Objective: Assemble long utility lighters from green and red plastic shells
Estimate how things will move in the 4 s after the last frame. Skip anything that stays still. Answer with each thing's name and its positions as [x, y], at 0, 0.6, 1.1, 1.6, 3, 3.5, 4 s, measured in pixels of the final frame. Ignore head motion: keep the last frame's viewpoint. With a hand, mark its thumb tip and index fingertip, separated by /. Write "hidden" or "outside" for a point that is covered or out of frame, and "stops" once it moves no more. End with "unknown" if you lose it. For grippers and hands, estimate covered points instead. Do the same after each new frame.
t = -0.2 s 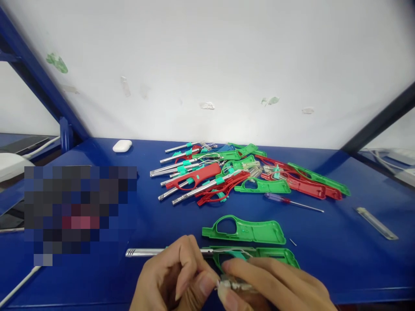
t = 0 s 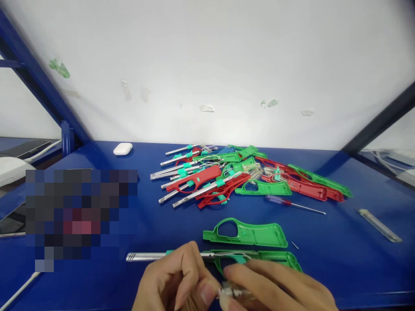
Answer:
clear plastic fuel tank: hidden [239, 283] [241, 268] [241, 274] [252, 270] [267, 264] [303, 254]

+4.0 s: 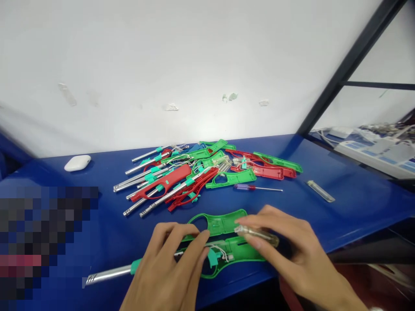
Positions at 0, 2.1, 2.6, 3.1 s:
clear plastic fuel tank: [257, 235] [240, 251] [240, 248] [240, 247]
right hand: [249, 236]/[240, 227] [231, 255]/[216, 242] [232, 252]/[225, 244] [234, 251]/[224, 243]

